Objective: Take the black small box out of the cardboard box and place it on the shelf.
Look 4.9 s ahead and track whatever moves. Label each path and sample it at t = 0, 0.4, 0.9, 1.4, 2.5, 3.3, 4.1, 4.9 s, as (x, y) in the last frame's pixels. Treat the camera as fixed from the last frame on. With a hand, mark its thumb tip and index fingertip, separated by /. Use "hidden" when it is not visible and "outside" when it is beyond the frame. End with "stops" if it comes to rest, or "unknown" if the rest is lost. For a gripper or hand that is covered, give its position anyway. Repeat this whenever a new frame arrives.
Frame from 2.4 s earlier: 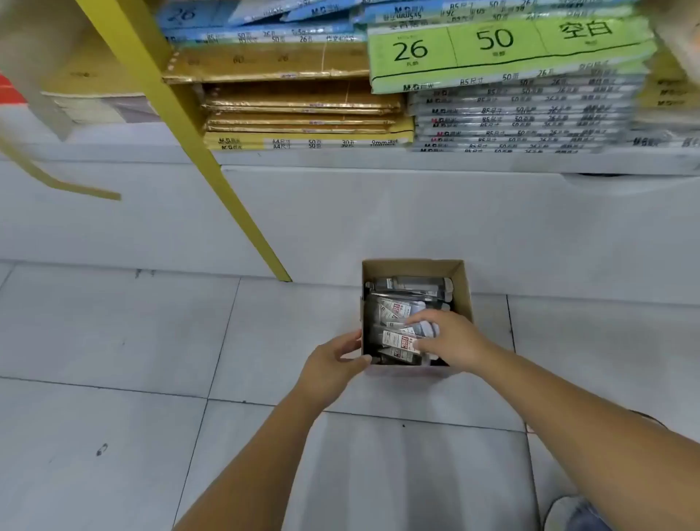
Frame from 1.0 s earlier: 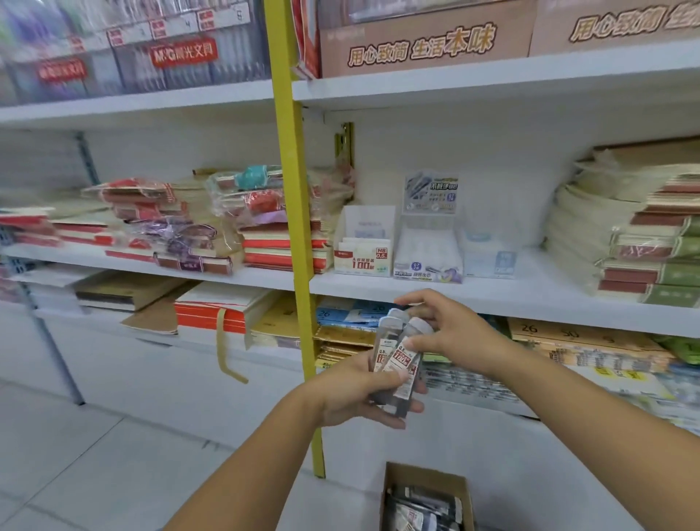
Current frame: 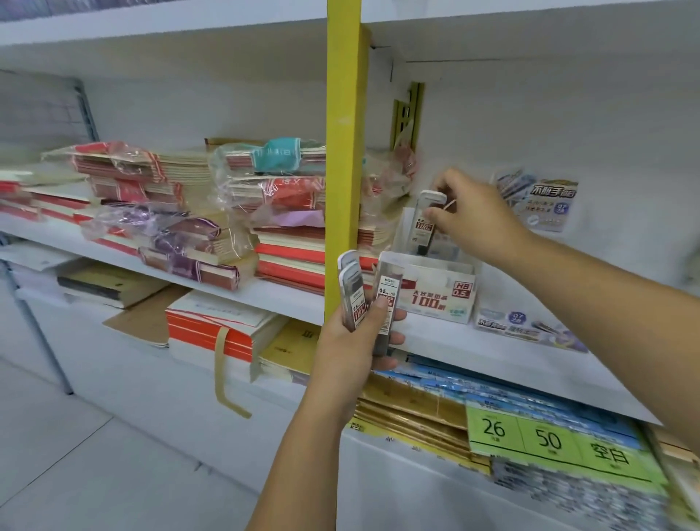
bunch of small black pencil lead cases: (366, 298) (361, 295) (370, 297) (359, 290) (374, 295) (355, 287) (379, 293) (425, 212)
small black pencil lead case: (424, 223) (412, 231) (414, 232) (414, 232) hidden hidden hidden hidden
small black pencil lead case: hidden hidden hidden (453, 199) (417, 235) hidden hidden hidden
small black pencil lead case: hidden hidden hidden hidden (402, 301) (423, 220) (414, 233) hidden
left hand: (381, 295)/(384, 289) (376, 294)/(378, 290) (393, 296)/(397, 289) (383, 305)/(391, 304) (409, 303)/(401, 296) (365, 290)/(388, 296) (386, 297)/(388, 293) (436, 296)/(416, 254)
right hand: (422, 210)/(431, 197) (409, 217)/(413, 201) (414, 238)/(398, 235) (471, 175)/(475, 154) (426, 241)/(408, 232) (430, 207)/(432, 185) (442, 206)/(430, 191) (434, 192)/(433, 177)

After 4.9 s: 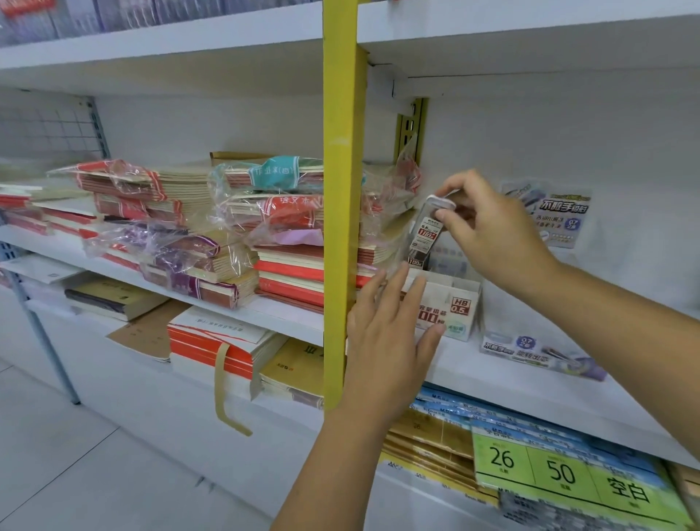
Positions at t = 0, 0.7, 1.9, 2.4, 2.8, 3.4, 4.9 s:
bunch of small black pencil lead cases: (427, 232) (426, 233) (412, 256) stops
left hand: (439, 319)/(418, 273) (434, 320)/(421, 284) (423, 365)/(408, 307) outside outside outside outside
right hand: (436, 210)/(436, 195) (432, 206)/(430, 194) (449, 303)/(440, 271) outside outside outside outside

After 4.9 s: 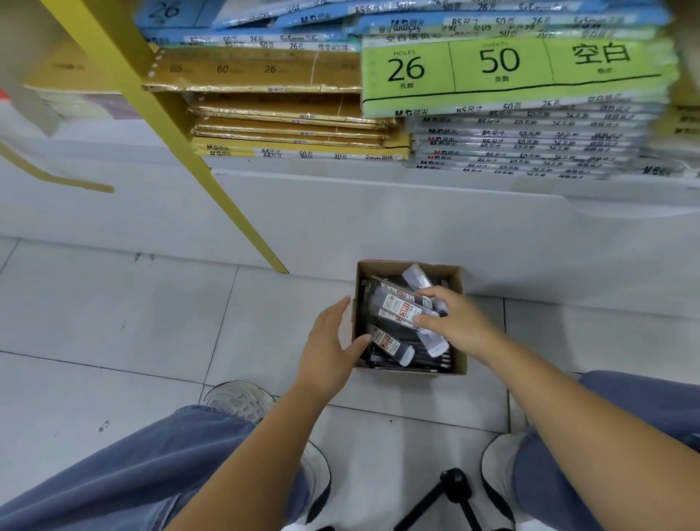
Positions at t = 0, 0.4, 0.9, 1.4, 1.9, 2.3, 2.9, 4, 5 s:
bunch of small black pencil lead cases: (407, 310) (411, 305) (395, 315) (392, 317) (352, 281) (367, 217) outside outside outside
small black pencil lead case: hidden hidden hidden hidden hidden (420, 246) outside hidden hidden
left hand: (365, 333)/(345, 296) (401, 326)/(393, 288) (391, 322)/(380, 313) (408, 332)/(398, 323) (371, 308)/(364, 294) (390, 258)/(383, 217) outside outside outside
right hand: (413, 319)/(411, 295) (419, 314)/(412, 286) (413, 322)/(406, 284) (412, 304)/(429, 251) (441, 296)/(431, 269) (423, 223)/(414, 173) outside unknown

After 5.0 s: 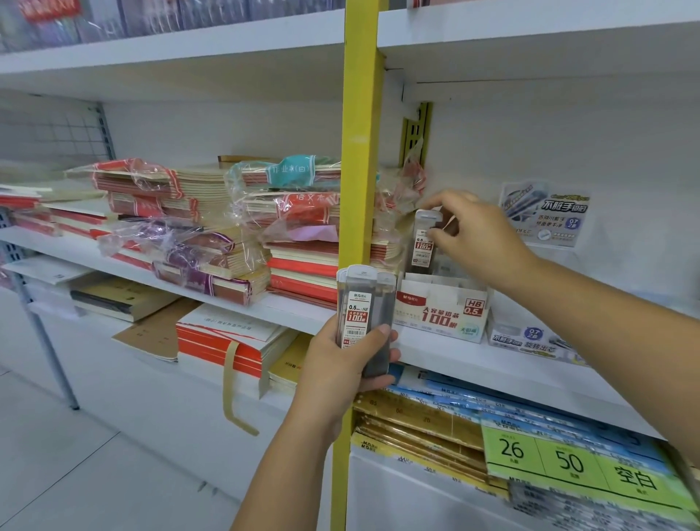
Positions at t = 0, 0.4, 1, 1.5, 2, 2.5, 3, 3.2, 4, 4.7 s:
bunch of small black pencil lead cases: (365, 315) (365, 316) (377, 313) (383, 313) (363, 312) (367, 311) (364, 310) (362, 310) (366, 312) (380, 313)
small black pencil lead case: (423, 242) (421, 252) (423, 249) (423, 249) (423, 249) (423, 249) (424, 252) (428, 247) (455, 232) (450, 255)
small black pencil lead case: hidden hidden (409, 311) (422, 298) (459, 236) (449, 260) (449, 260) (449, 260) hidden hidden
left hand: (383, 325)/(373, 309) (384, 326)/(372, 309) (407, 328)/(396, 311) (411, 326)/(403, 306) (390, 322)/(383, 308) (392, 319)/(385, 308) (390, 321)/(379, 304) (388, 320)/(379, 305) (393, 323)/(385, 309) (404, 325)/(396, 311)
right hand: (429, 229)/(420, 207) (427, 243)/(420, 220) (411, 288)/(412, 266) (411, 282)/(422, 263) (461, 220)/(446, 199) (457, 234)/(455, 212) (422, 244)/(429, 229) (428, 228)/(435, 216) (458, 204)/(460, 190) (453, 232)/(439, 225)

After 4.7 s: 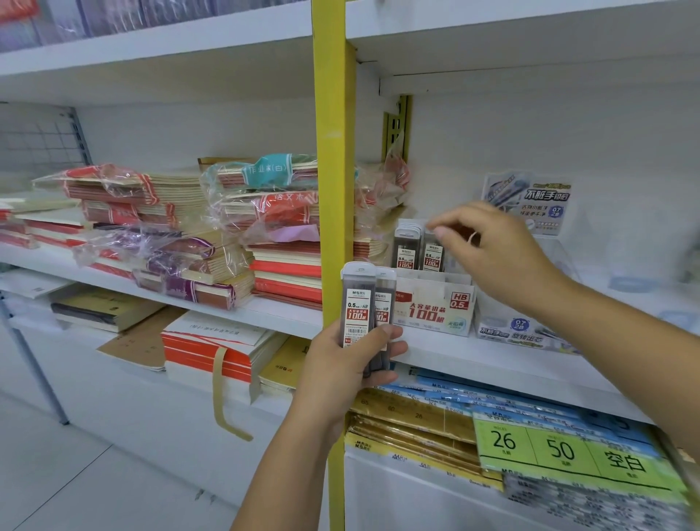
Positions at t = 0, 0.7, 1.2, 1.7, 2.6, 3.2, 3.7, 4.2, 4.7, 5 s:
bunch of small black pencil lead cases: (365, 312) (357, 306) (364, 305) (374, 302) (364, 305) (378, 301) (372, 308) (371, 310) (406, 299) (468, 243)
small black pencil lead case: (383, 310) (438, 230) (431, 240) (431, 240) hidden hidden hidden hidden hidden hidden
small black pencil lead case: hidden hidden hidden (401, 295) (434, 244) stops
small black pencil lead case: hidden hidden hidden hidden (374, 306) (400, 303) (467, 224) (461, 251) hidden hidden
left hand: (389, 323)/(382, 308) (380, 319)/(375, 313) (377, 312)/(382, 317) (405, 319)/(403, 308) (376, 315)/(380, 301) (399, 312)/(409, 298) (379, 312)/(395, 304) (377, 311)/(392, 302) (407, 305)/(419, 296) (437, 302)/(431, 272)
right hand: (434, 226)/(421, 219) (454, 204)/(446, 185) (446, 228)/(439, 213) (406, 272)/(399, 266) (432, 222)/(434, 207) (406, 274)/(401, 258) (477, 204)/(468, 190) (462, 230)/(457, 220) (428, 255)/(414, 236) (483, 207)/(482, 187)

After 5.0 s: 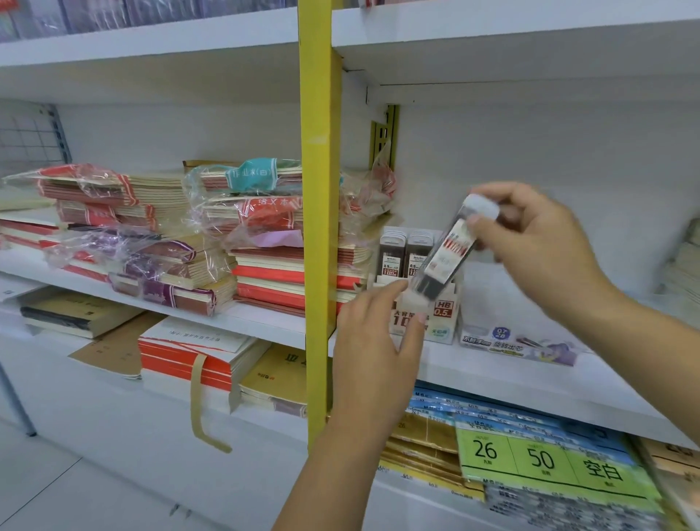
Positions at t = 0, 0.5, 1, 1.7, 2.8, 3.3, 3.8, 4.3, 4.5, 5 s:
bunch of small black pencil lead cases: hidden hidden hidden hidden outside outside outside outside (501, 438) (397, 325)
left hand: (420, 310)/(414, 279) (430, 319)/(420, 274) (422, 333)/(418, 291) outside outside outside outside outside (514, 485)/(504, 456) (421, 339)/(425, 324)
right hand: (465, 216)/(465, 196) (443, 229)/(445, 216) (480, 230)/(464, 214) outside outside outside outside outside/(508, 515) (503, 454)/(524, 377) (492, 274)/(508, 250)

